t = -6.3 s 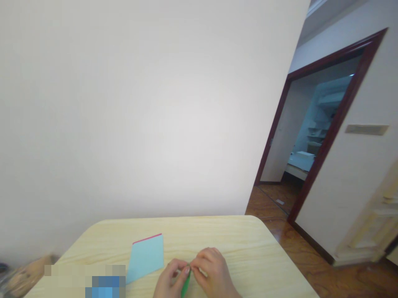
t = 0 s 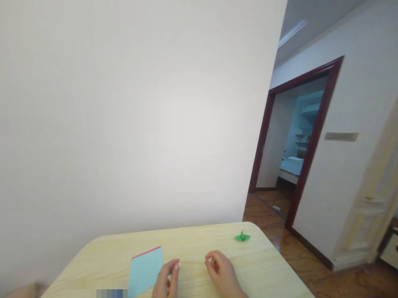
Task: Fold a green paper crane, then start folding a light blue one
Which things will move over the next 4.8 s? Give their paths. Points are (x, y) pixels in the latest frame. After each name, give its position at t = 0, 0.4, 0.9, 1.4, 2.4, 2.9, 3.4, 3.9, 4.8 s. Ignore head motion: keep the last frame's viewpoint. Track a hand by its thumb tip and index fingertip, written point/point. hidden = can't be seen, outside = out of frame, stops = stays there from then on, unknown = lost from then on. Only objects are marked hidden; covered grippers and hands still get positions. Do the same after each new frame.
light blue paper sheet: (145, 272) (144, 267) (150, 262) (164, 252) (203, 276) (198, 274) (197, 277) (200, 270) (201, 272)
right hand: (209, 262)/(206, 261) (161, 282)/(161, 278) (163, 274)/(162, 278) (180, 246)/(178, 249) (215, 264)/(215, 266) (207, 274)/(205, 271) (202, 272)/(204, 274) (206, 265)/(205, 269) (207, 261)/(205, 268)

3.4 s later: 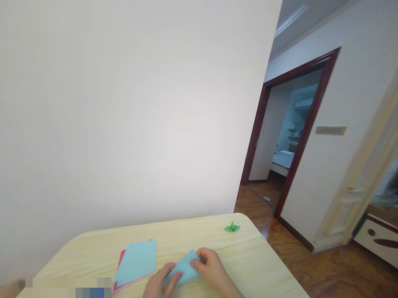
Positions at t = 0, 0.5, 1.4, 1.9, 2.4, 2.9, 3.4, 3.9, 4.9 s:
light blue paper sheet: (185, 268) (189, 262) (189, 264) (189, 265) (188, 265) (188, 276) (185, 266) (182, 264) (180, 260)
left hand: (180, 273)/(180, 268) (179, 270)/(178, 261) (174, 263)/(174, 264) (175, 264)/(174, 267) (171, 263)/(170, 269) (182, 277)/(181, 272) (177, 268)/(176, 271) (176, 267)/(173, 271) (174, 266)/(173, 267)
right hand: (192, 262)/(193, 264) (195, 256)/(194, 260) (195, 253)/(194, 259) (197, 251)/(196, 260) (196, 252)/(195, 260) (190, 264)/(191, 269) (189, 272)/(189, 268) (189, 265)/(193, 266) (190, 259)/(194, 260)

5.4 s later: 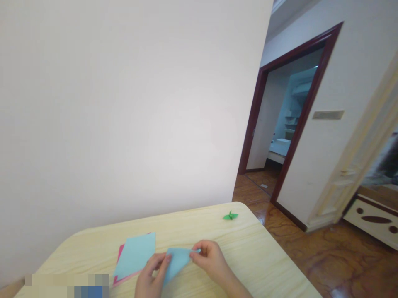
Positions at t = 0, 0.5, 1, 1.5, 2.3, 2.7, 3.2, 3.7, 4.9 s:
right hand: (188, 255)/(191, 253) (190, 252)/(191, 252) (192, 249)/(193, 249) (192, 250)/(193, 249) (191, 250)/(193, 251) (193, 249)/(194, 248) (193, 248)/(194, 250) (196, 244)/(192, 249) (180, 259)/(185, 267)

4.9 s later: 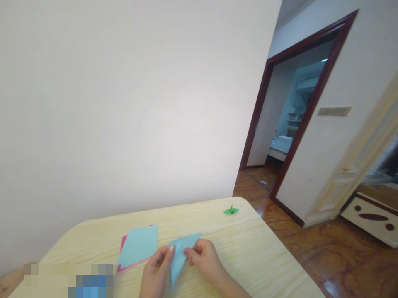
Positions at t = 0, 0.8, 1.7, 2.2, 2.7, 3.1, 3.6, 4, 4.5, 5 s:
light blue paper sheet: (180, 254) (181, 274) (173, 273) (171, 270) (168, 261) (174, 251) (174, 245) (184, 252) (190, 274) (188, 280)
left hand: (178, 247)/(177, 253) (180, 251)/(178, 246) (175, 247)/(169, 261) (172, 245)/(165, 260) (163, 240)/(160, 254) (168, 242)/(167, 246) (176, 246)/(172, 246) (180, 257)/(181, 244) (190, 262)/(193, 258) (189, 260)/(191, 260)
right hand: (182, 250)/(187, 258) (182, 267)/(190, 270) (183, 274)/(188, 284) (185, 271)/(190, 280) (190, 248)/(188, 262) (192, 250)/(194, 257) (191, 245)/(192, 247) (193, 249)/(193, 249) (193, 248)/(193, 252) (190, 250)/(191, 254)

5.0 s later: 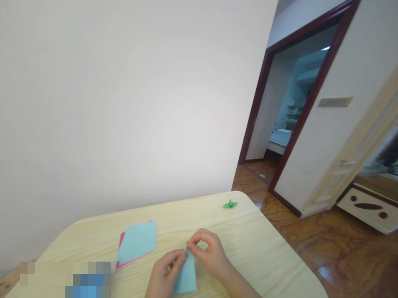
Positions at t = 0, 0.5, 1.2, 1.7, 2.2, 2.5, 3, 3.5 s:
light blue paper sheet: (187, 274) (187, 275) (186, 256) (182, 261) (182, 260) (183, 259) (185, 258) (188, 247)
left hand: (187, 255)/(190, 254) (187, 255)/(190, 255) (183, 249)/(185, 254) (181, 249)/(180, 259) (182, 249)/(183, 258) (182, 249)/(185, 253) (187, 255)/(185, 247) (182, 250)/(181, 247)
right hand: (188, 245)/(189, 249) (190, 241)/(188, 247) (189, 243)/(190, 241) (190, 247)/(187, 247) (193, 249)/(186, 256) (195, 249)/(186, 256) (187, 249)/(186, 249) (194, 240)/(192, 235)

